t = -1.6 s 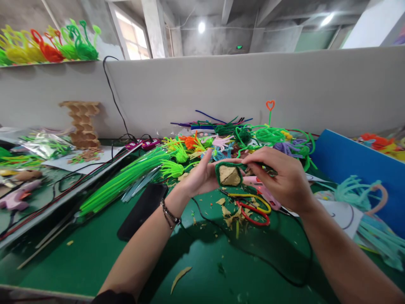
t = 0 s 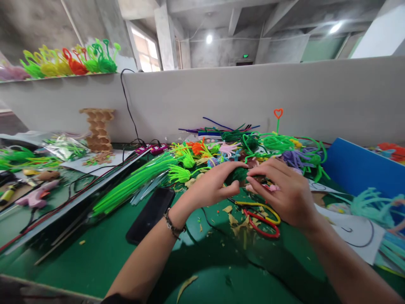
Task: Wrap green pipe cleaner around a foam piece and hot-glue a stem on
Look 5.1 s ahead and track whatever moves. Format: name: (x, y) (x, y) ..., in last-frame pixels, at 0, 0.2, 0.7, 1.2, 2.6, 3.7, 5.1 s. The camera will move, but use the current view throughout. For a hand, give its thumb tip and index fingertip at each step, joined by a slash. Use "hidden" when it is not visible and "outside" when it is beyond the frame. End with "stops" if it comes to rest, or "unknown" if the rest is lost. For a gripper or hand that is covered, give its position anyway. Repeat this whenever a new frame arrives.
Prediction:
tan foam piece wrapped in dark green pipe cleaner: (237, 177) (237, 176) (235, 171) (241, 171) (242, 176) (244, 187) (246, 195)
left hand: (238, 183)/(248, 169) (242, 185)/(248, 169) (241, 180)/(248, 162) (239, 180)/(250, 163) (235, 184)/(246, 170) (242, 187)/(256, 181) (239, 196)/(255, 188)
right hand: (251, 177)/(249, 179) (250, 176)/(250, 179) (254, 176)/(251, 176) (252, 174)/(258, 182) (260, 172)/(259, 174) (252, 180)/(251, 182) (257, 184)/(252, 184)

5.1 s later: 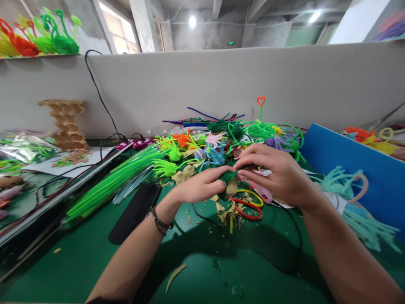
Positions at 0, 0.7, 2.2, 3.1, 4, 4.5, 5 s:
tan foam piece wrapped in dark green pipe cleaner: (229, 182) (233, 206) (190, 183) (197, 165) (206, 162) (214, 164) (207, 155)
pink hot glue gun: (259, 187) (259, 187) (259, 187) (259, 187) (259, 187) (254, 178) (262, 147)
left hand: (223, 184)/(239, 175) (229, 203)/(241, 213) (192, 172)/(200, 191) (195, 160)/(212, 164) (199, 163)/(213, 156) (211, 162)/(226, 156) (200, 152)/(213, 141)
right hand: (238, 171)/(234, 171) (227, 181)/(224, 182) (277, 136)/(270, 136) (274, 139)/(278, 141) (278, 157)/(282, 171) (253, 185)/(260, 192) (250, 162)/(258, 165)

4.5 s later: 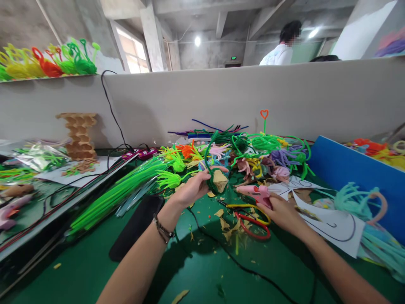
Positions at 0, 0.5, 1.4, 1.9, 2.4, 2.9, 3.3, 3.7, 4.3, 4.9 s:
tan foam piece wrapped in dark green pipe cleaner: (218, 180) (211, 170) (212, 171) (214, 172) (215, 174) (215, 174) (216, 175) stops
pink hot glue gun: (259, 194) (267, 164) (280, 164) (282, 165) (284, 163) (284, 161) (284, 161) (286, 159) (287, 160) (290, 161)
left hand: (215, 178)/(230, 171) (204, 167)/(217, 156) (210, 176)/(214, 155) (213, 177)/(216, 155) (213, 179)/(214, 154) (214, 179)/(218, 157) (212, 180)/(216, 158) (212, 179)/(222, 154) (208, 183)/(222, 160) (205, 182)/(219, 164)
right hand: (258, 200)/(266, 208) (255, 177)/(263, 180) (260, 176)/(273, 186) (261, 178)/(274, 185) (264, 176)/(277, 184) (267, 175)/(279, 187) (268, 176)/(278, 186) (270, 177)/(280, 187) (272, 177)/(281, 186) (277, 177)/(282, 184)

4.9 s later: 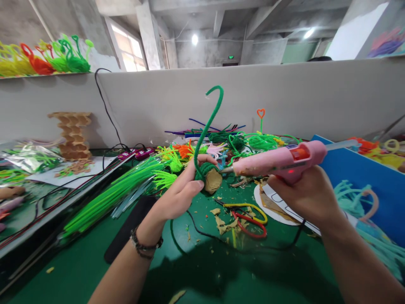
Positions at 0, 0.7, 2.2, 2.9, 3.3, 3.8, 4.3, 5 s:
tan foam piece wrapped in dark green pipe cleaner: (210, 177) (209, 177) (205, 170) (205, 167) (209, 166) (200, 162) (205, 170) (208, 174)
pink hot glue gun: (286, 160) (286, 161) (281, 164) (279, 166) (279, 165) (263, 157) (237, 185) (233, 185)
left hand: (202, 183)/(215, 164) (198, 183)/(214, 162) (197, 171)/(201, 152) (199, 168)/(198, 151) (203, 170)/(203, 153) (195, 165)/(196, 147) (199, 173)/(208, 152) (206, 178)/(214, 159)
right hand: (273, 176)/(278, 184) (275, 176)/(283, 186) (273, 178)/(280, 187) (270, 179)/(279, 187) (270, 178)/(277, 186) (252, 170)/(263, 175) (238, 193)/(235, 192) (240, 193)/(237, 193)

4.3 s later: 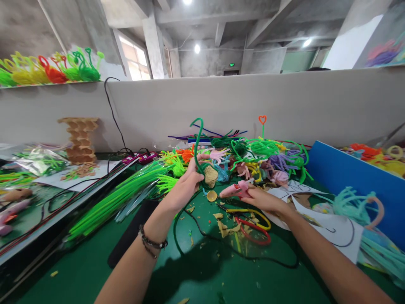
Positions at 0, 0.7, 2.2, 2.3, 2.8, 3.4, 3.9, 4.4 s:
tan foam piece wrapped in dark green pipe cleaner: (208, 175) (211, 179) (227, 194) (228, 195) (230, 198) (233, 201) stops
pink hot glue gun: (239, 190) (235, 190) (252, 195) stops
left hand: (203, 179)/(211, 157) (210, 183)/(217, 164) (228, 203)/(231, 180) (229, 206)/(232, 181) (234, 207)/(239, 188) (236, 202)/(243, 199) (239, 210)/(243, 195) (237, 205)/(246, 192)
right hand: (240, 199)/(237, 198) (242, 199)/(239, 199) (243, 194)/(245, 198) (243, 196)/(246, 199) (243, 197)/(248, 200) (248, 192)/(247, 193) (247, 195)/(251, 200) (255, 191)/(249, 192)

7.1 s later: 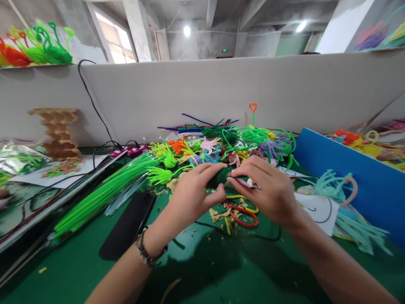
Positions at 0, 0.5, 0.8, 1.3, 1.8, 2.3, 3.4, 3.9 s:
left hand: (221, 185)/(229, 168) (213, 183)/(227, 168) (216, 184)/(229, 167) (217, 186)/(233, 168) (216, 189)/(230, 169) (216, 190)/(230, 171) (217, 185)/(222, 179) (212, 179)/(222, 173)
right hand: (231, 177)/(233, 181) (237, 176)/(239, 178) (234, 176)/(241, 179) (232, 175)/(240, 178) (237, 176)/(242, 178) (236, 175)/(240, 176) (253, 172)/(252, 184) (270, 160)/(267, 176)

